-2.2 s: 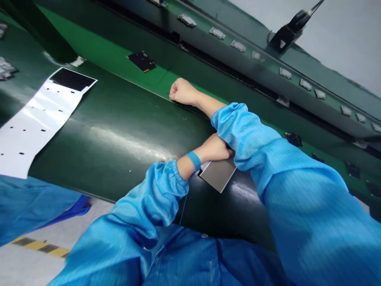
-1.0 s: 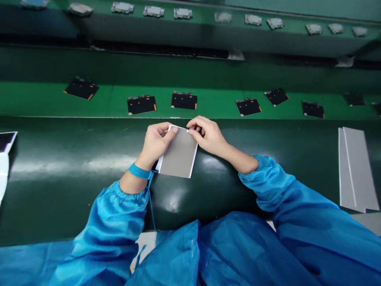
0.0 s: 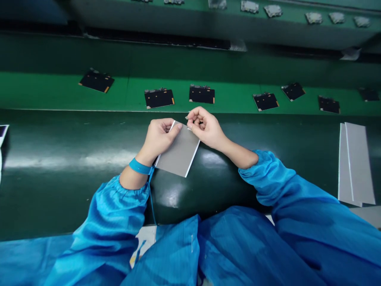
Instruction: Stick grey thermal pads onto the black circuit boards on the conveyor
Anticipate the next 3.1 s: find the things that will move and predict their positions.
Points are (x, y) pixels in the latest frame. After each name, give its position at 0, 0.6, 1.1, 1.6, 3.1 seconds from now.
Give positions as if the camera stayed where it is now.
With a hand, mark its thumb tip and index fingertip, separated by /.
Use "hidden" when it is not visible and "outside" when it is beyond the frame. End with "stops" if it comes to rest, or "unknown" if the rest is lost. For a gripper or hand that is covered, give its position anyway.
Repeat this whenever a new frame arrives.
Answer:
grey thermal pad sheet with white backing: (179, 150) (178, 153) (177, 160) stops
left hand: (186, 126)/(177, 135) (185, 127)/(178, 136) (184, 134)/(177, 141) (186, 136)/(176, 140) (184, 133)/(173, 140)
right hand: (188, 126)/(189, 121) (186, 113)/(192, 106) (110, 83)/(105, 71) (118, 84)/(114, 74) (149, 86)/(143, 76)

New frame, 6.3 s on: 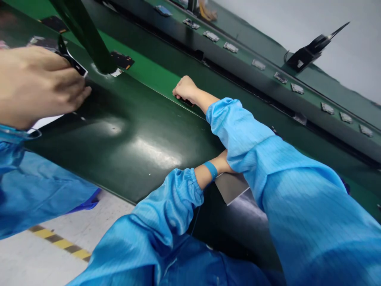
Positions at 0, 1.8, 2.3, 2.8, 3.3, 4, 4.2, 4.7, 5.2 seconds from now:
grey thermal pad sheet with white backing: hidden (245, 169) (248, 171) (247, 178) (243, 178) (244, 179) (245, 180) (247, 186) (243, 183)
right hand: (175, 94)/(176, 95) (255, 156)/(256, 155) (261, 159)/(257, 157) (263, 161)/(260, 163) (258, 163)/(258, 166) (264, 161)/(262, 161) (270, 161)/(266, 163) (260, 168)/(263, 170) (259, 165)/(260, 164)

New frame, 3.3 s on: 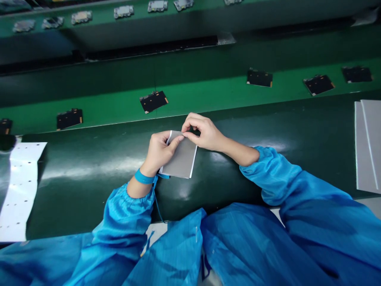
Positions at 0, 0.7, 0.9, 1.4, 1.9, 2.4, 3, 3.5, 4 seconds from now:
grey thermal pad sheet with white backing: (179, 156) (181, 157) (180, 158) (182, 163) (181, 160) (185, 167) (189, 166) stops
left hand: (184, 137)/(178, 146) (185, 139)/(177, 148) (185, 139)/(182, 137) (187, 137)/(184, 139) (184, 136)/(184, 138) (185, 140)/(189, 141) (189, 141)/(191, 141) (189, 140)/(192, 140) (188, 140)/(194, 140)
right hand: (185, 133)/(186, 135) (184, 129)/(186, 128) (185, 126)/(190, 128) (186, 137)/(190, 137) (187, 134)/(184, 133) (117, 110)/(106, 98) (112, 112)/(101, 105) (124, 110)/(113, 102) (134, 108)/(125, 102)

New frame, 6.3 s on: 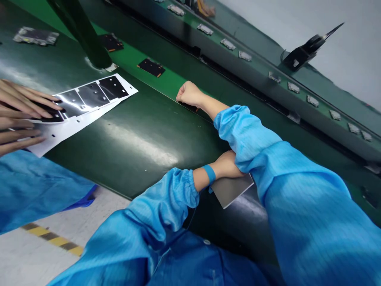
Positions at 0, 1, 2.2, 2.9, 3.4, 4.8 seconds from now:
grey thermal pad sheet with white backing: hidden hidden (230, 184) (231, 184) (231, 184) (251, 179)
right hand: (178, 101)/(176, 100) (190, 107)/(196, 105) (217, 113)/(217, 114) (221, 120)/(228, 118) (228, 123)/(234, 123) (263, 166)/(262, 167)

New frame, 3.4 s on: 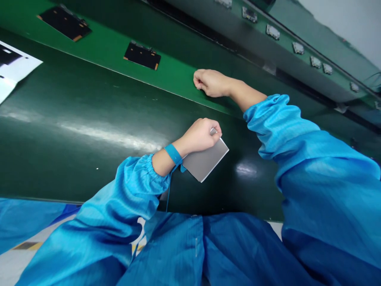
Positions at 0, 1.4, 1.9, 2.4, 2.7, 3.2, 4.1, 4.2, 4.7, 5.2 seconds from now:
grey thermal pad sheet with white backing: (205, 158) (220, 150) (228, 163) (226, 165) (226, 166) (220, 153) (219, 155) (219, 156) (220, 158) (218, 160)
left hand: (217, 134)/(220, 138) (228, 128)/(216, 128) (236, 143)/(226, 148) (237, 146)/(225, 152) (237, 147)/(226, 153) (226, 133)/(217, 141) (225, 137)/(217, 144) (225, 137)/(217, 144) (228, 139)/(220, 146) (227, 141)/(219, 148)
right hand: (195, 91)/(201, 89) (232, 132)/(231, 133) (238, 141)/(239, 144) (242, 141)/(243, 138) (239, 144)/(241, 135) (213, 86)/(218, 78) (208, 93)/(205, 84) (209, 93)/(206, 85) (199, 79)/(203, 73) (171, 75)/(174, 75)

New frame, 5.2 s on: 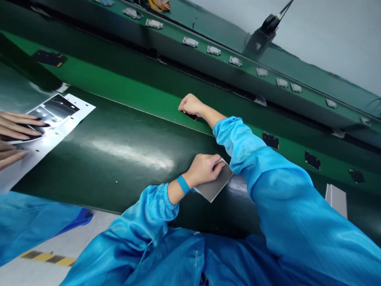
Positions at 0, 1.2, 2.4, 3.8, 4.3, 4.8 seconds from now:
grey thermal pad sheet with white backing: (214, 180) (212, 163) (207, 165) (206, 169) (205, 177) (204, 184)
left hand: (222, 163)/(215, 169) (216, 143)/(206, 151) (214, 152)/(208, 153) (215, 158)/(204, 163) unknown
right hand: (179, 109)/(182, 110) (219, 139)/(218, 142) (227, 156)/(225, 156) (210, 122)/(219, 110) (114, 87)/(112, 74) (119, 91)/(116, 79)

